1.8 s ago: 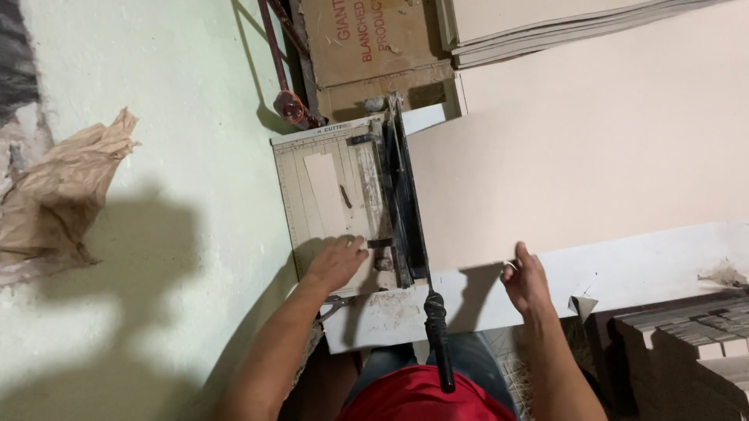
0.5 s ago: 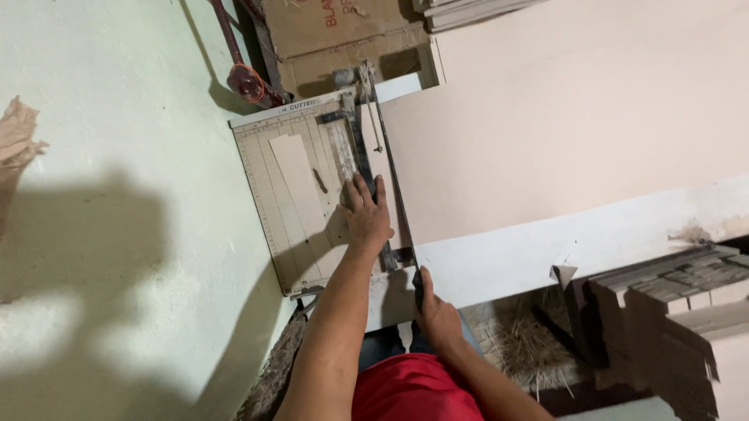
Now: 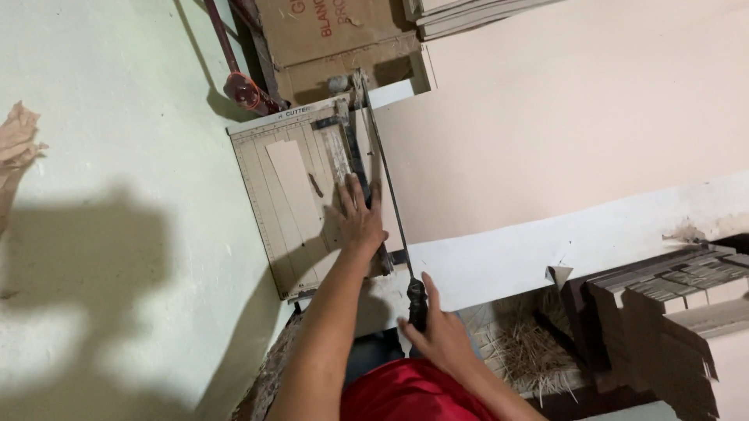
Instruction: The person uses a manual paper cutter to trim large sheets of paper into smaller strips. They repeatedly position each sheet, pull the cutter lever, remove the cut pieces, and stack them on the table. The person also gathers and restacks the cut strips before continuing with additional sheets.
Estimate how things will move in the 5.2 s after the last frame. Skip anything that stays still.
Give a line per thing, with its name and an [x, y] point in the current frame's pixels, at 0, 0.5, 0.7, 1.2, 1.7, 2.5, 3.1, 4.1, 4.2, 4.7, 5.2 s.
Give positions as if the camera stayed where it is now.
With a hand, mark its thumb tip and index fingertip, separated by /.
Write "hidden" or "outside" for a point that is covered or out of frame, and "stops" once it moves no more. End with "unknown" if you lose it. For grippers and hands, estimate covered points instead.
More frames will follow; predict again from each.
large beige paper sheet: [562, 146] [562, 146] [562, 154] [556, 152] [552, 149] [552, 149] [552, 163] [556, 149] [556, 149] [556, 149] [567, 154]
paper cutter lever with black handle: [400, 228] [406, 254] [406, 254] [406, 254] [400, 230] [410, 250] [410, 250] [400, 226] [401, 216] [409, 252] [409, 252]
beige paper strip: [380, 181] [313, 204] [297, 203] [298, 198] [298, 198] hidden hidden hidden hidden hidden hidden
beige paper strip: hidden hidden hidden hidden hidden [325, 201] [313, 193] [306, 187] [306, 187] [306, 187] hidden
beige paper strip: hidden hidden hidden hidden hidden hidden hidden hidden [381, 179] [377, 193] [309, 190]
left hand: [387, 240]/[379, 183] [348, 273]/[347, 271] [329, 258]/[333, 248] [394, 234]/[375, 186] [388, 239]/[374, 183] [367, 268]/[364, 268] [321, 211]/[292, 189] [390, 231]/[373, 176] [390, 231]/[374, 175] [386, 246]/[379, 257] [342, 247]/[345, 228]
right hand: [403, 322]/[427, 275] [488, 226]/[503, 232] [503, 227]/[506, 236] [468, 228]/[468, 240] [406, 321]/[421, 278] [473, 248]/[478, 252] [468, 245]/[472, 255] [409, 320]/[423, 277] [417, 312]/[423, 273] [440, 287]/[437, 271] [494, 237]/[497, 249]

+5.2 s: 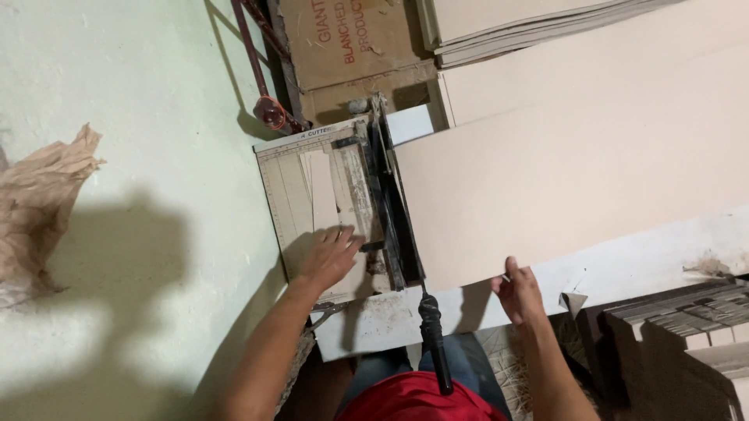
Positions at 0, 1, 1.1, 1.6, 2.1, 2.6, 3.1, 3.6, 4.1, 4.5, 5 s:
large beige paper sheet: [579, 178] [561, 169] [561, 169] [561, 169] [561, 169] [572, 185] [556, 202] [555, 177] [555, 177] [555, 177] [568, 185]
paper cutter lever with black handle: [420, 269] [413, 243] [412, 232] [417, 267] [417, 267] [417, 267] [417, 267] [417, 267] [409, 237] [418, 271] [418, 271]
beige paper strip: hidden hidden [396, 199] [388, 212] [320, 208] [316, 199] [316, 205] [316, 205] [316, 205] [316, 205] hidden
beige paper strip: hidden hidden hidden hidden hidden hidden hidden hidden [393, 203] [389, 206] [322, 210]
left hand: [355, 261]/[358, 242] [396, 246]/[387, 195] [398, 246]/[386, 196] [396, 274]/[404, 269] [339, 244]/[334, 231] [328, 223]/[309, 197] [376, 225]/[358, 192] [397, 245]/[384, 197] [395, 245]/[385, 194] [411, 242]/[405, 251] [327, 258]/[335, 251]
right hand: [506, 257]/[509, 269] [421, 327]/[429, 290] [424, 321]/[431, 287] [445, 277]/[439, 266] [438, 270]/[438, 262] [513, 259]/[518, 270] [484, 270]/[480, 281] [463, 260]/[464, 274] [424, 327]/[428, 288] [441, 313]/[440, 290] [506, 257]/[510, 269]

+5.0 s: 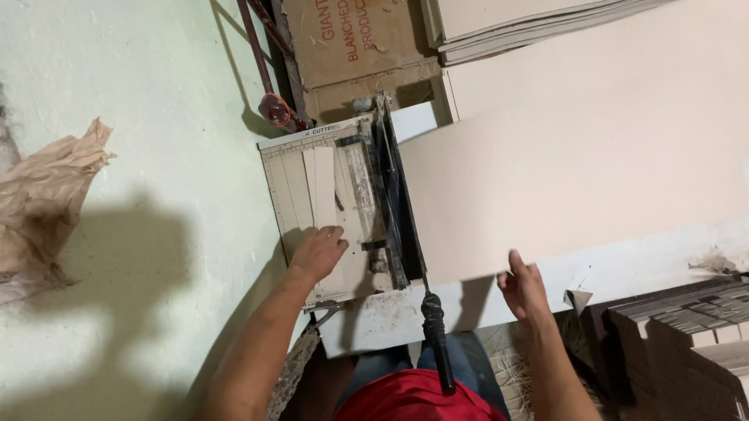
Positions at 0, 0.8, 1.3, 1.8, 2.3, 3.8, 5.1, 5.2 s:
large beige paper sheet: [573, 179] [548, 179] [549, 167] [549, 167] [549, 167] [549, 167] [552, 170] [554, 181]
paper cutter lever with black handle: [424, 269] [424, 269] [420, 249] [419, 247] [423, 265] [418, 241] [424, 265] [424, 265]
beige paper strip: hidden hidden hidden [399, 197] [333, 205] [321, 196] hidden hidden
left hand: [332, 253]/[339, 246] [403, 243]/[389, 195] [405, 247]/[391, 192] [405, 248]/[397, 192] [355, 262]/[354, 264] [405, 245]/[391, 193] [335, 265]/[347, 251] [349, 262]/[358, 244]
right hand: [511, 252]/[515, 264] [478, 254]/[472, 266] [411, 329]/[437, 280] [415, 327]/[439, 285] [500, 247]/[519, 256] [420, 329]/[437, 288] [512, 244]/[512, 257] [511, 258]/[514, 271]

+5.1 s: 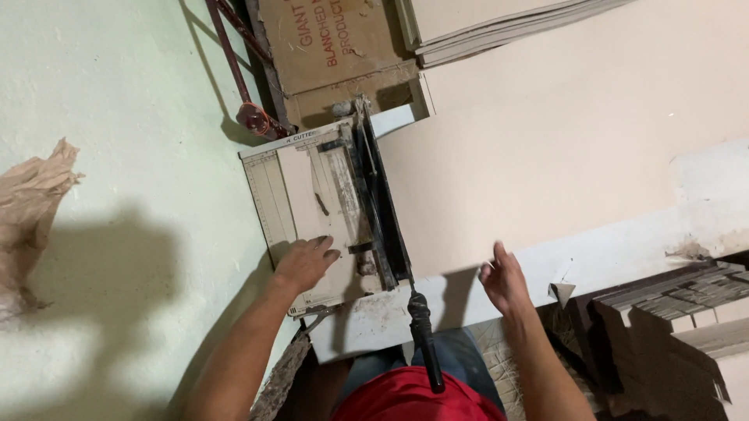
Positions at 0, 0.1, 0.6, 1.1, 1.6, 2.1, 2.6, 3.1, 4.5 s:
large beige paper sheet: [529, 170] [531, 181] [505, 171] [507, 167] [507, 167] [517, 174] [495, 175] stops
paper cutter lever with black handle: [410, 269] [410, 269] [410, 269] [401, 240] [409, 267] stops
beige paper strip: hidden hidden hidden [381, 199] [381, 208] [303, 209] [302, 199] [302, 207] hidden
left hand: [323, 272]/[334, 257] [336, 269]/[344, 250] [394, 253]/[375, 204] [388, 251]/[376, 200] [404, 250]/[396, 253] [315, 261]/[316, 260] [316, 230]/[292, 206] [389, 247]/[374, 200] [342, 273]/[344, 274]
right hand: [496, 244]/[496, 256] [495, 257]/[498, 270] [461, 247]/[460, 258] [414, 322]/[422, 288] [428, 307]/[426, 287] [495, 245]/[496, 253] [464, 247]/[464, 255] [438, 273]/[442, 271] [482, 242]/[498, 251]

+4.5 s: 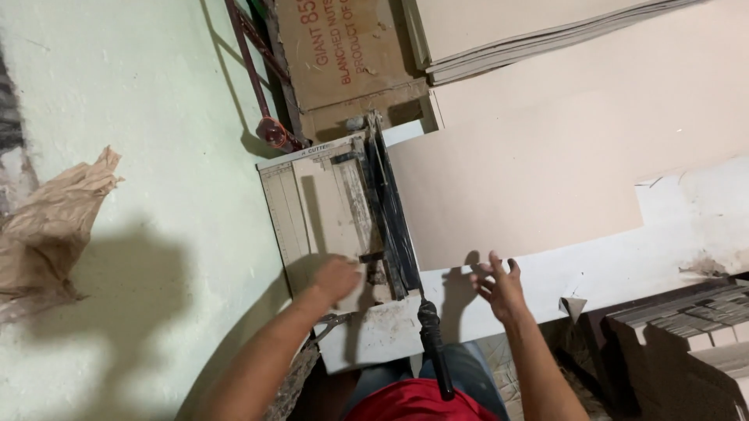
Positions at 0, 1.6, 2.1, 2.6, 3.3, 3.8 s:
large beige paper sheet: [515, 185] [515, 185] [515, 185] [503, 184] [633, 211] [553, 203]
paper cutter lever with black handle: [419, 278] [410, 239] [419, 275] stops
beige paper strip: hidden [391, 208] [354, 233] [319, 220] [311, 216] [313, 217]
left hand: [351, 281]/[353, 282] [399, 259]/[388, 208] [386, 297]/[385, 299] [337, 264]/[333, 250] [332, 242]/[296, 225] [336, 260]/[294, 246]
right hand: [490, 252]/[507, 263] [420, 328]/[430, 296] [417, 257]/[415, 239] [426, 255]/[425, 252] [715, 282]/[726, 302] [593, 152]/[599, 129]

